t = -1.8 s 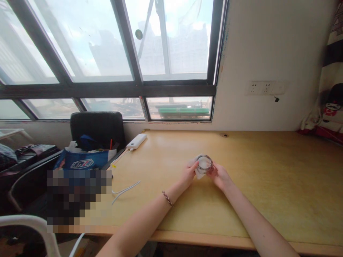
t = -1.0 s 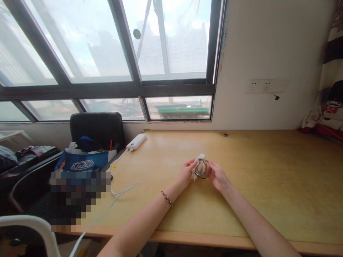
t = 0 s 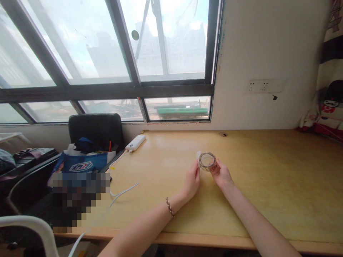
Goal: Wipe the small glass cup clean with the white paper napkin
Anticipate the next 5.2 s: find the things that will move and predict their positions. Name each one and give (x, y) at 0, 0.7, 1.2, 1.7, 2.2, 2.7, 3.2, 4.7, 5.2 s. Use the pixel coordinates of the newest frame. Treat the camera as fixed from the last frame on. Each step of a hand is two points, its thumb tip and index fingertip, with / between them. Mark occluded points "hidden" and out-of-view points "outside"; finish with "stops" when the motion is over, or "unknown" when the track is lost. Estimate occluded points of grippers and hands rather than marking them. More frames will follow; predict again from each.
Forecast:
small glass cup: (207, 161) (209, 161) (207, 163) (207, 166) (203, 172) (214, 163) (208, 164) (206, 164) (205, 165)
white paper napkin: (199, 158) (206, 159) (204, 161) (205, 163) (205, 165) (205, 163) (201, 158) (198, 157) (196, 157)
left hand: (201, 169)/(202, 158) (198, 177)/(203, 160) (197, 176)/(202, 159) (196, 176)/(205, 162) (198, 172)/(207, 163) (200, 175)/(213, 170) (199, 169)/(203, 159) (196, 172)/(205, 164) (196, 171)/(205, 163)
right hand: (215, 159)/(215, 158) (216, 159)/(217, 160) (213, 160)/(214, 161) (212, 162)/(213, 163) (208, 164)/(208, 164) (216, 161)/(216, 160) (215, 159)/(214, 157) (201, 170)/(209, 157) (201, 172)/(207, 158)

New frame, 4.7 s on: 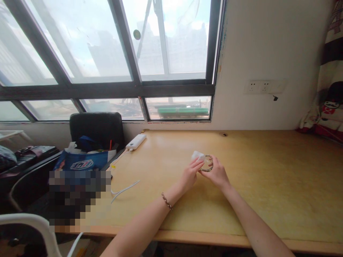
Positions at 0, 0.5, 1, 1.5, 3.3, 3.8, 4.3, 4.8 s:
white paper napkin: (198, 156) (196, 157) (199, 159) (202, 163) (199, 165) (195, 155) (196, 167) (195, 170)
left hand: (196, 171)/(205, 163) (196, 170)/(205, 162) (198, 174)/(208, 168) (198, 177)/(208, 172) (197, 177)/(204, 176) (192, 170)/(202, 161) (202, 171)/(205, 162) (198, 164)/(200, 162)

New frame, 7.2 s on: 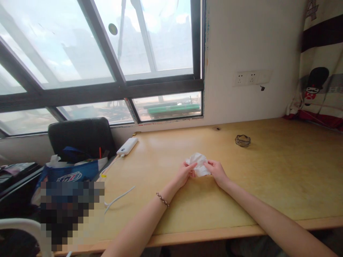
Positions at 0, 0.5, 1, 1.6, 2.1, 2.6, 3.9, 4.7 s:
white paper napkin: (199, 165) (200, 163) (202, 165) (209, 164) (207, 173) (207, 170) (199, 162) (204, 166)
left hand: (197, 164)/(198, 164) (193, 162)/(195, 164) (192, 167)/(192, 167) (195, 171)/(197, 173) (203, 173)/(201, 159) (205, 180)/(210, 177) (203, 172)/(207, 169) (202, 176)/(208, 176)
right hand: (204, 163)/(201, 165) (207, 164)/(204, 164) (212, 164)/(212, 163) (215, 156)/(217, 156) (210, 161)/(211, 159) (211, 159)/(212, 156) (212, 162)/(199, 167) (210, 160)/(201, 156)

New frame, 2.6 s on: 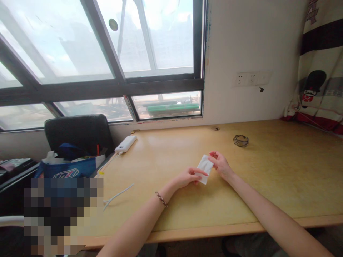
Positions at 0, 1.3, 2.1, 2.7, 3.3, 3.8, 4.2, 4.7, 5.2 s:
white paper napkin: (205, 168) (198, 161) (202, 165) (203, 163) (197, 158) (203, 158) (204, 158) (214, 160) (256, 165)
left hand: (203, 179)/(208, 176) (201, 171)/(206, 168) (200, 174)/(206, 175) (200, 172)/(205, 176) (189, 161)/(192, 165) (188, 160)/(192, 163) (199, 169)/(203, 165) (198, 170)/(201, 172) (193, 169)/(196, 170)
right hand: (210, 158)/(211, 155) (210, 161)/(198, 166) (208, 159)/(200, 155) (211, 155)/(204, 151) (208, 158)/(205, 150) (209, 160)/(209, 150) (203, 165)/(200, 157) (209, 170)/(207, 168) (255, 167)/(251, 168)

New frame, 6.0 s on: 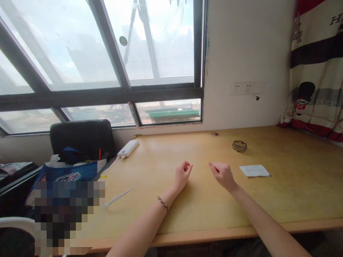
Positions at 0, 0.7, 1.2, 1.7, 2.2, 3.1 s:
left hand: (191, 166)/(191, 169) (196, 168)/(201, 169) stops
right hand: (210, 165)/(216, 175) (191, 166)/(193, 180) (193, 165)/(192, 179) (190, 166)/(190, 176) (190, 166)/(190, 176) unknown

